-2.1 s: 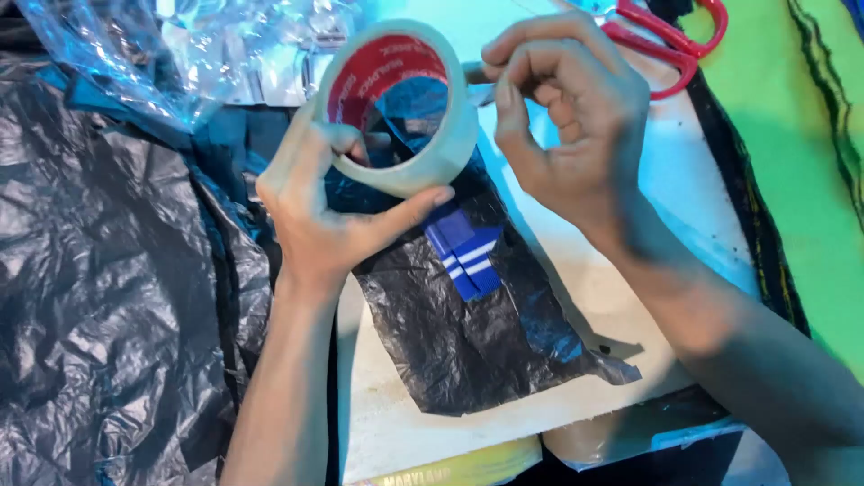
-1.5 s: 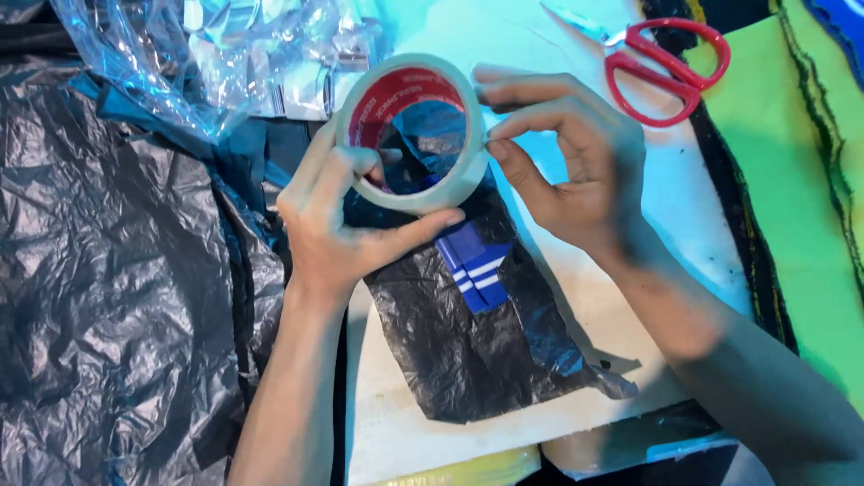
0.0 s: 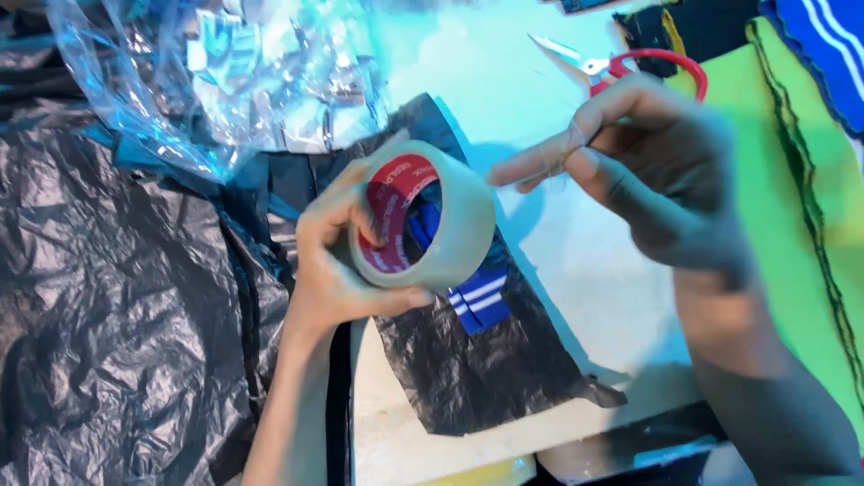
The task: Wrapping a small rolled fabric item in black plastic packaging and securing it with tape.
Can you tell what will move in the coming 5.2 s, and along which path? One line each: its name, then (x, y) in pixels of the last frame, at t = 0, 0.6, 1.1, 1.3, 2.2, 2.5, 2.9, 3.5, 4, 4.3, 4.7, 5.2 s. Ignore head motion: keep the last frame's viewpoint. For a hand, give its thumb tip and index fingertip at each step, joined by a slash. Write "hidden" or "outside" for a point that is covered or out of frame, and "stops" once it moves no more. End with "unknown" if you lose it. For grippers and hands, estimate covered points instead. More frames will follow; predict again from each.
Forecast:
clear tape roll with red core: (424, 216) (441, 220) (417, 248) (436, 235) (478, 254) (459, 228) (428, 183) (391, 146) (415, 175) (420, 178) (422, 179) (418, 164)
red-handled scissors: (616, 73) (616, 73) (616, 73) (616, 73) (616, 73) (616, 73) (594, 90) (505, 160) (466, 163) (473, 161) (466, 174) (460, 183)
left hand: (423, 293)/(376, 247) (447, 321)/(386, 93) outside/(68, 203) (436, 288)/(414, 131) (517, 234)/(590, 215) (483, 183)/(546, 148) (431, 159)/(461, 70) (411, 140)/(406, 46) (436, 165)/(462, 97) (434, 167)/(481, 113) (438, 159)/(480, 119) (436, 166)/(472, 97)
right hand: (568, 165)/(567, 153) (441, 135)/(444, 124) (408, 200)/(411, 192) (453, 172)/(448, 167) (590, 207)/(534, 64) (624, 87)/(641, 53) (606, 109)/(623, 61) (540, 179)/(535, 80) (523, 156)/(495, 90) (537, 153)/(503, 78) (533, 158)/(505, 84) (528, 238)/(515, 66)

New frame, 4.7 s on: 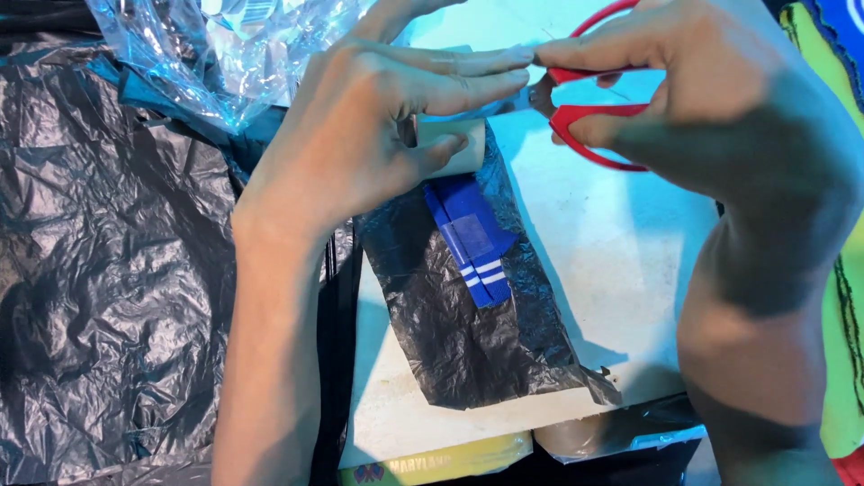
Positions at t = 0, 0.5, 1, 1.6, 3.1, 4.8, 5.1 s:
clear tape roll with red core: (451, 143) (447, 128) (447, 127) (452, 137) (443, 89) hidden (600, 13)
red-handled scissors: (562, 94) (556, 100) (591, 101) (576, 100) (654, 58) (611, 88) (611, 88)
left hand: (468, 124)/(518, 82) (463, 133)/(513, 58) (481, 133)/(510, 58) (470, 130)/(522, 68) (456, 94)/(451, 9) (447, 105)/(477, 89) (462, 127)/(480, 38)
right hand: (563, 132)/(540, 52) (552, 213)/(551, 35) (581, 154)/(577, 73) (575, 143)/(551, 69) (637, 99)/(653, 33) (547, 19)/(553, 44) (492, 209)/(537, 191)

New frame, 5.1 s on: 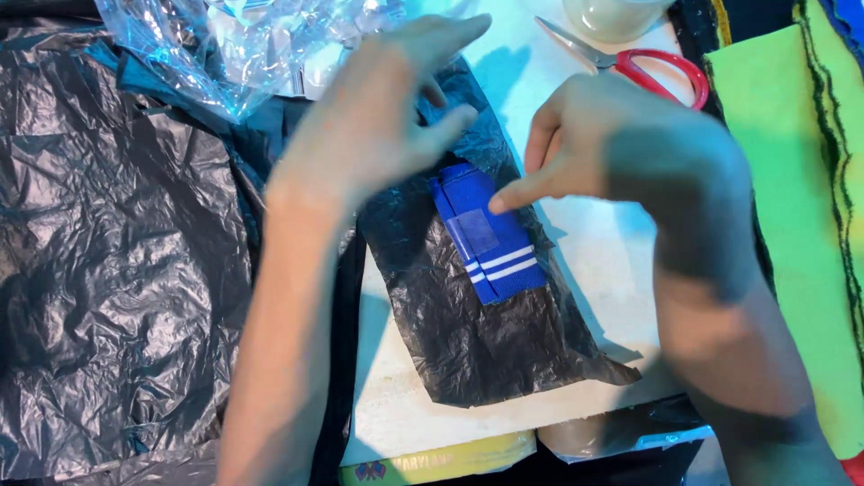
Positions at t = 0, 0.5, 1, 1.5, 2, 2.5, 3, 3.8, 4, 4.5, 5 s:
small black plastic sheet: (473, 254) (468, 258) (455, 259) (456, 248) (477, 210) (506, 178) (494, 175) stops
folded blue fabric with white stripes: (485, 235) (485, 235) (485, 235) (485, 235) (460, 211) (495, 171) hidden hidden hidden hidden hidden
strip of clear tape: (445, 30) (458, 22) (465, 32) (449, 24) hidden hidden hidden hidden (516, 21) (530, 29) (526, 28)
left hand: (472, 120)/(492, 28) (460, 149)/outside (459, 169)/(499, 5) (445, 188)/(473, 3) (431, 144)/outside (436, 142)/outside (468, 146)/outside (494, 153)/outside (511, 164)/(545, 5) (515, 156)/(555, 26) (495, 162)/(558, 20)
right hand: (500, 204)/(545, 186) (469, 208)/(478, 208) (472, 240)/(459, 229) (476, 220)/(507, 164) (486, 192)/(494, 169) (514, 155)/(529, 136) (484, 152)/(510, 127) (516, 177)/(527, 124) (516, 181)/(529, 126) (498, 197)/(527, 125) (511, 199)/(522, 138)

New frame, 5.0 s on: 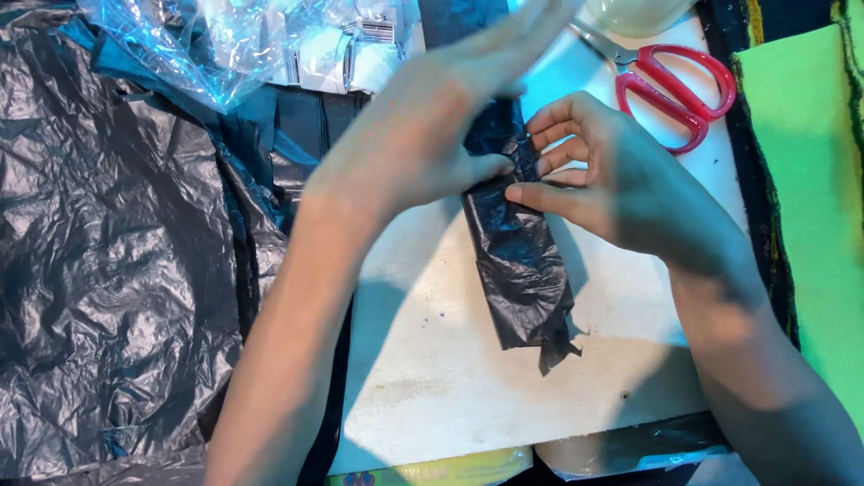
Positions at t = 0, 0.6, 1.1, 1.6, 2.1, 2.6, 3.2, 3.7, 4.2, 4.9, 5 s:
strip of clear tape: (540, 16) (579, 51) (575, 61) (558, 112) (611, 22) (575, 62) (536, 152) (535, 149) (519, 158) stops
left hand: (500, 162)/(576, 8) (502, 146)/(601, 37) (500, 156)/(598, 54) (477, 146)/(594, 109) (514, 157)/(553, 109) (514, 171)/(518, 161) (514, 187)/(525, 108) (511, 210)/(518, 126) (512, 202)/(517, 99) (519, 225)/(518, 104) (528, 222)/(517, 110)
right hand: (516, 203)/(530, 137) (581, 76)/(604, 13) (590, 34)/(578, 33) (554, 82)/(541, 83) (632, 18)/(631, 17) (599, 103)/(593, 65) (556, 175)/(549, 115) (556, 175)/(560, 115) (518, 153)/(541, 107) (507, 162)/(532, 110) (507, 163)/(532, 109)

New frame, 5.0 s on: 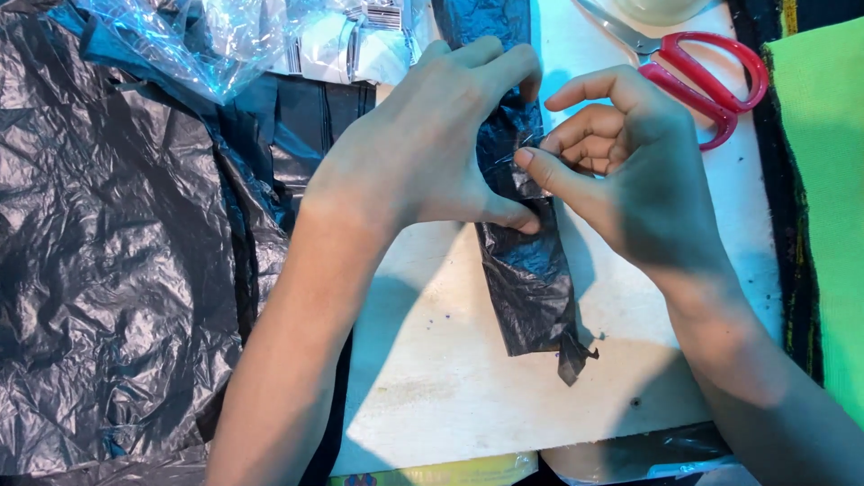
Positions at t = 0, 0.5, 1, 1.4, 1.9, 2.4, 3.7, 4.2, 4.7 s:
small black plastic sheet: (513, 175) (516, 178) (518, 182) (518, 182) (518, 183) (521, 185) (520, 186) (509, 186) (528, 90)
strip of clear tape: (529, 162) (531, 171) (537, 177) (534, 175) (536, 173) (542, 169) (534, 173) (514, 159) (554, 60)
left hand: (539, 224)/(530, 105) (513, 168)/(524, 139) (510, 181)/(518, 142) (519, 215)/(522, 142) (516, 217)/(523, 144) (520, 212)/(537, 106) (513, 210)/(536, 108) (493, 91)/(442, 43) (502, 3)/(486, 14)
right hand: (518, 162)/(546, 104) (521, 169)/(569, 97) (542, 172)/(559, 178) (549, 191)/(560, 186) (559, 144)/(558, 159) (559, 136)/(558, 135) (570, 200)/(573, 170) (512, 184)/(543, 107) (539, 136)/(570, 141)

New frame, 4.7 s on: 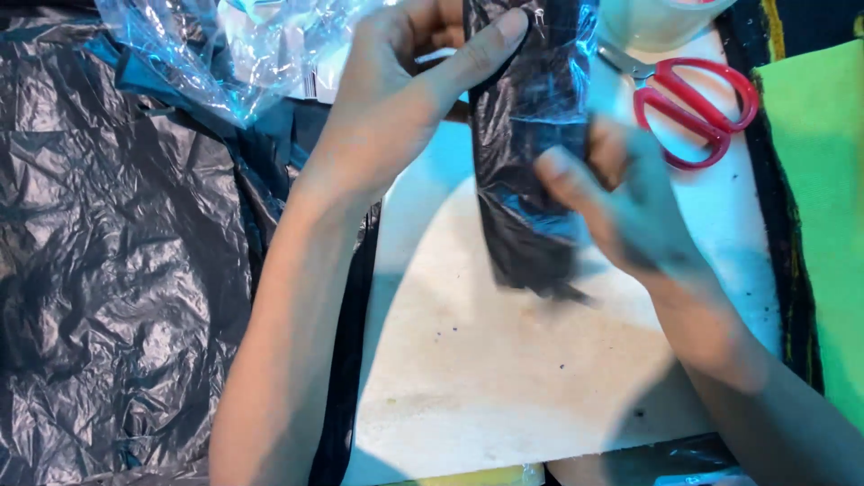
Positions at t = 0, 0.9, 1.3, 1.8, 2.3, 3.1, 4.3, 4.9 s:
small black plastic sheet: (532, 115) (495, 144) (495, 152) (495, 175) (505, 202) (502, 211) (489, 261) (490, 247)
strip of clear tape: (556, 88) (523, 155) (502, 203) (509, 233) (517, 254) (510, 269) (495, 290) (497, 276)
left hand: (509, 40)/(494, 48) (481, 8)/outside (510, 31)/(511, 60) (492, 25)/(493, 41) (508, 32)/(513, 28) (462, 28)/(435, 33) (470, 176)/(488, 146) (475, 175)/(493, 156)
right hand: (542, 155)/(572, 160) (503, 215)/(511, 200) (508, 189)/(526, 186) (500, 197)/(538, 205) (505, 189)/(506, 164) (505, 167)/(518, 122) (503, 169)/(521, 125) (510, 169)/(531, 140)

